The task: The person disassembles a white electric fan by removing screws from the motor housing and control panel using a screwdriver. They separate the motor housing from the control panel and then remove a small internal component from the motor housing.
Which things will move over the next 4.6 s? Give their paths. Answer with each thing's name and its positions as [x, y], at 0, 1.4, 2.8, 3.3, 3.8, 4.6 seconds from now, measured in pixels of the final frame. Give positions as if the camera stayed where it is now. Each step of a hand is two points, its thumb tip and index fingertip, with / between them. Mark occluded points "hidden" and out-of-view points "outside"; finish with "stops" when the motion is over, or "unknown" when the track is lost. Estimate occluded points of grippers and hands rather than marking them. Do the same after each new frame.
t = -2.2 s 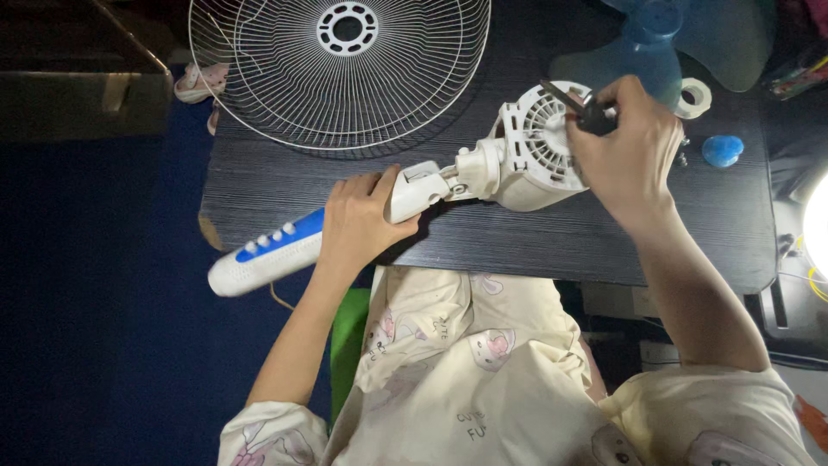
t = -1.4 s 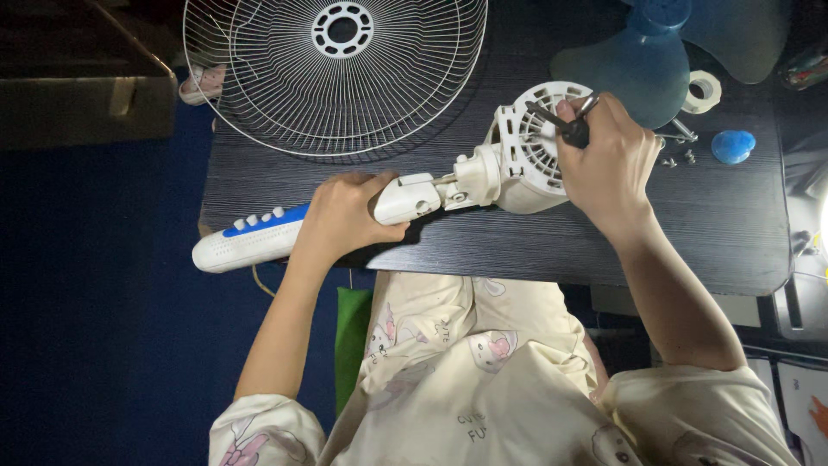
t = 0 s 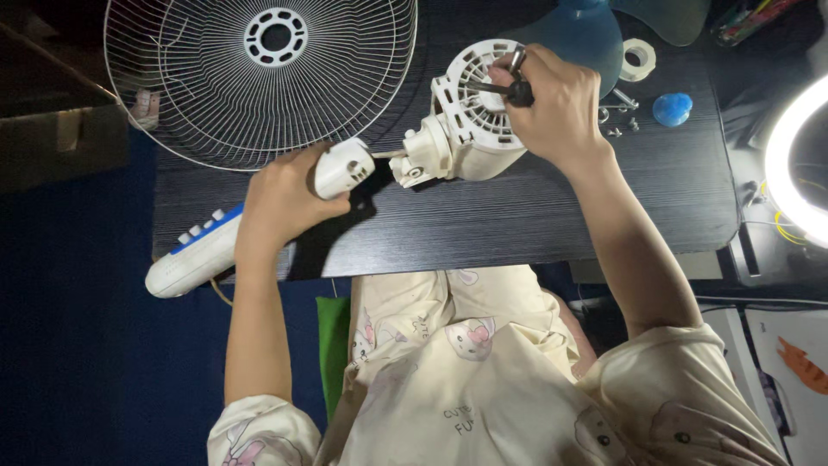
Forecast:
black-handled screwdriver: [508, 91] [506, 214] [472, 211] [473, 213] [467, 212] [422, 222]
small metal torsion spring: hidden [458, 211] [410, 181] stops
left hand: [346, 201]/[327, 144] [367, 214]/[351, 155] [404, 198]/[399, 184] [405, 191]/[396, 175] [405, 187]/[386, 163] [402, 184]/[385, 164]
right hand: [491, 71]/[505, 71] [472, 214]/[463, 211] [438, 207]/[431, 207] [440, 211]/[433, 210] [435, 213]/[430, 202] [423, 222]/[412, 175]

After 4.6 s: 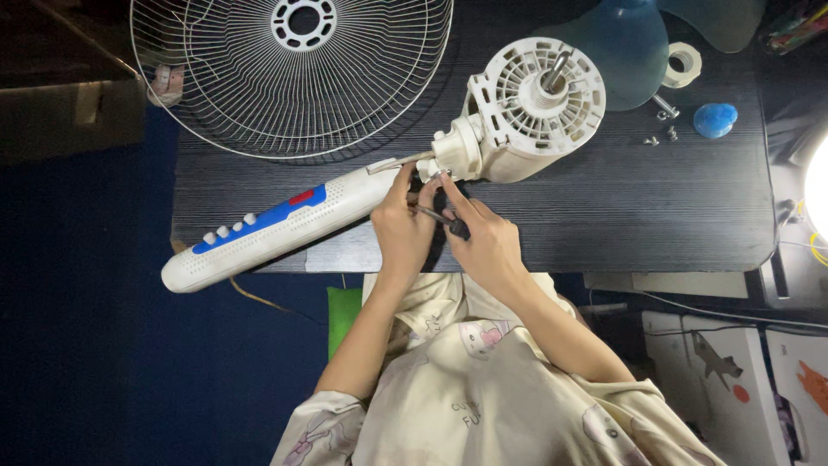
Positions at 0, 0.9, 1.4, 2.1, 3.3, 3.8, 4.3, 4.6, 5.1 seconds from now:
black-handled screwdriver: [450, 224] [461, 214] [467, 209] [460, 208] [459, 215] [462, 215] [460, 213] [458, 217] [468, 215]
left hand: [431, 182]/[414, 160] [433, 181]/[416, 162] [438, 188]/[421, 168] [446, 186]/[420, 165] [446, 193]/[436, 186] [449, 198]/[438, 190] [443, 193]/[435, 187] [449, 192]/[438, 188] [444, 199]/[444, 183]
right hand: [450, 223]/[444, 174] [457, 204]/[455, 174] [441, 204]/[431, 206] [433, 203]/[425, 205] [432, 214]/[427, 219] [439, 213]/[429, 219] [435, 212]/[429, 223] [436, 221]/[435, 231] [447, 214]/[440, 211]

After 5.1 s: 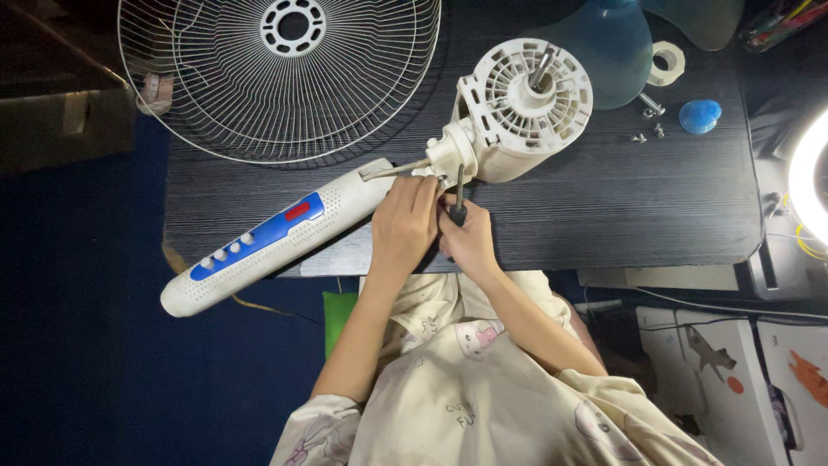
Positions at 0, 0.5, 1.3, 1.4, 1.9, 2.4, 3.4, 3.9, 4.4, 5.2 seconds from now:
black-handled screwdriver: [459, 208] [460, 208] [458, 211] [458, 209] [461, 198] [462, 196] [463, 191] [481, 194] [494, 214] [467, 186]
small metal torsion spring: [440, 181] [436, 176] [435, 177] [435, 177] [433, 176] [432, 176] [431, 180] [429, 181] [418, 188] [418, 188]
left hand: [435, 194]/[433, 177] [438, 193]/[432, 183] [431, 183]/[423, 188] [430, 183]/[423, 190] [424, 183]/[404, 176] [421, 185]/[404, 165] [411, 203]/[399, 166] [423, 198]/[405, 165] [399, 191]/[379, 176] [374, 235]/[333, 189]
right hand: [438, 209]/[431, 206] [442, 208]/[434, 201] [440, 209]/[431, 205] [438, 207]/[431, 204] [435, 189]/[433, 196] [433, 186]/[434, 199] [434, 182]/[434, 193] [450, 187]/[448, 202] [463, 204]/[470, 198] [445, 176]/[472, 179]

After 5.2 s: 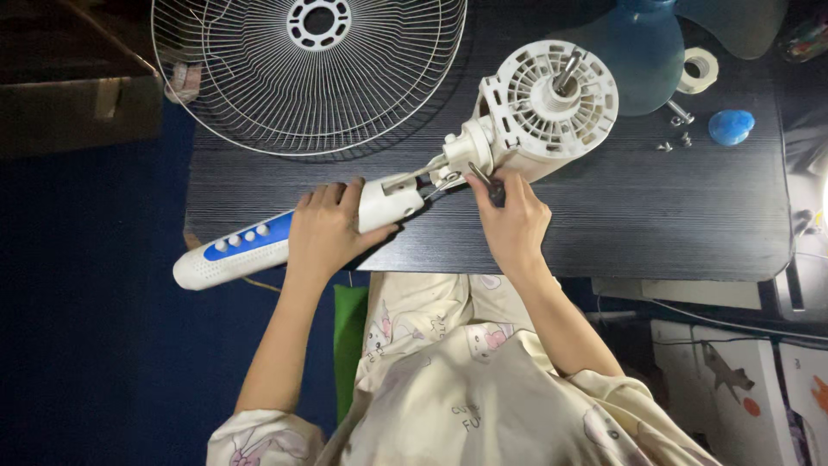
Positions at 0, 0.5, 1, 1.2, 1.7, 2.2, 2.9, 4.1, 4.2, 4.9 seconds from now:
white fan column with blue control panel: [300, 234] [314, 237] [318, 235] [323, 235] [316, 225] [294, 211] [314, 215] [321, 228] [329, 225] [340, 228]
white fan motor housing: [543, 111] [543, 111] [543, 111] [560, 117] [558, 119] [573, 108] [567, 102] [559, 113] [566, 121] [567, 138]
black-handled screwdriver: [492, 188] [489, 189] [700, 121] [644, 81] [639, 85] hidden hidden [468, 190] [474, 198] [474, 218]
left hand: [395, 230]/[358, 182] [405, 221]/[375, 178] [421, 216]/[378, 169] [423, 219]/[379, 182] [415, 208]/[379, 154] [401, 221]/[377, 176] [417, 207]/[387, 162] [425, 215]/[391, 171] [430, 222]/[398, 170] [447, 226]/[415, 170]
right hand: [471, 177]/[497, 181] [477, 180]/[495, 180] [678, 96]/[681, 86] [602, 78]/[604, 38] [596, 64]/[587, 46] [473, 191]/[473, 150] [476, 169]/[483, 160] [489, 163]/[478, 149] [498, 172]/[491, 160] [506, 180]/[476, 154]

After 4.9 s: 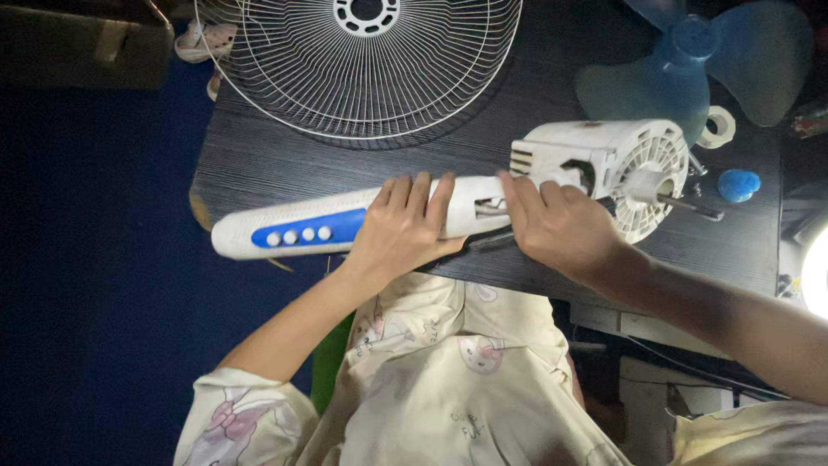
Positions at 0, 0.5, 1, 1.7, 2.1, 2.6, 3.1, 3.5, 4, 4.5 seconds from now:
white fan column with blue control panel: [360, 220] [369, 217] [369, 223] [387, 234] [410, 267] [420, 293] [429, 304] [431, 307] [430, 309] [415, 311]
white fan motor housing: [605, 173] [613, 134] [607, 145] [593, 133] [580, 161] [559, 160] [546, 161] [538, 156] [532, 160] [520, 157]
black-handled screwdriver: [494, 234] [494, 215] [714, 102] [634, 82] [600, 81] [537, 66] [514, 67] [498, 63] [486, 61] [461, 59]
left hand: [463, 238]/[445, 175] [469, 222]/[448, 172] [467, 228]/[483, 146] [486, 223]/[509, 136] [488, 249]/[501, 157] [489, 253]/[482, 166] [499, 264]/[481, 167] [502, 261]/[475, 160] [506, 243]/[461, 173] [490, 232]/[450, 170]
right hand: [534, 202]/[511, 171] [537, 198]/[497, 154] [676, 86]/[678, 94] [632, 70]/[629, 80] [611, 87]/[619, 87] [552, 73]/[561, 63] [527, 75]/[531, 60] [519, 78]/[523, 72] [503, 70]/[507, 61] [476, 67]/[492, 65]

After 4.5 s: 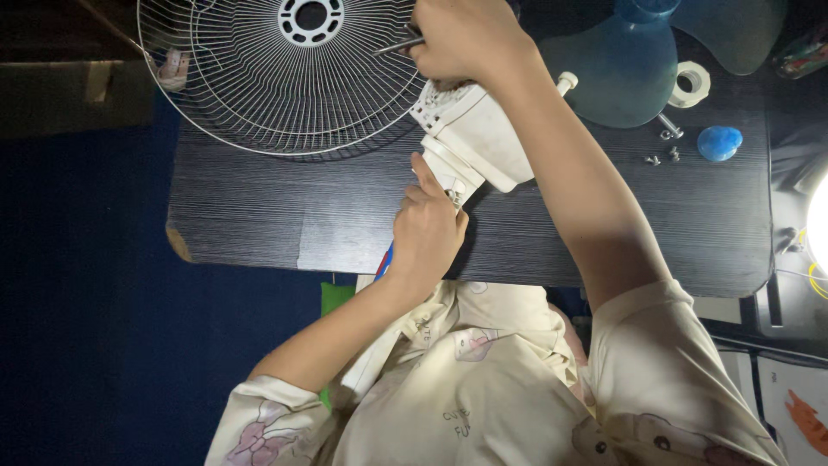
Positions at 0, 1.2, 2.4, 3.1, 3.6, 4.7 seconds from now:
white fan column with blue control panel: [399, 298] [418, 319] [423, 318] [428, 311] [430, 310] [426, 316]
white fan motor housing: [481, 132] [510, 175] [514, 178] [516, 182] [522, 183] [517, 175]
black-handled screwdriver: [404, 45] [442, 98] [447, 109] [463, 108] [452, 112] [511, 139]
left hand: [463, 211]/[410, 156] [491, 252]/[432, 197] [477, 283]/[443, 194] [484, 271]/[447, 160] [486, 271]/[476, 164] [484, 278]/[497, 196]
right hand: [420, 51]/[436, 46] [462, 105]/[466, 97] [468, 110]/[457, 94] [479, 113]/[474, 96] [470, 116]/[473, 103] [484, 128]/[498, 110]

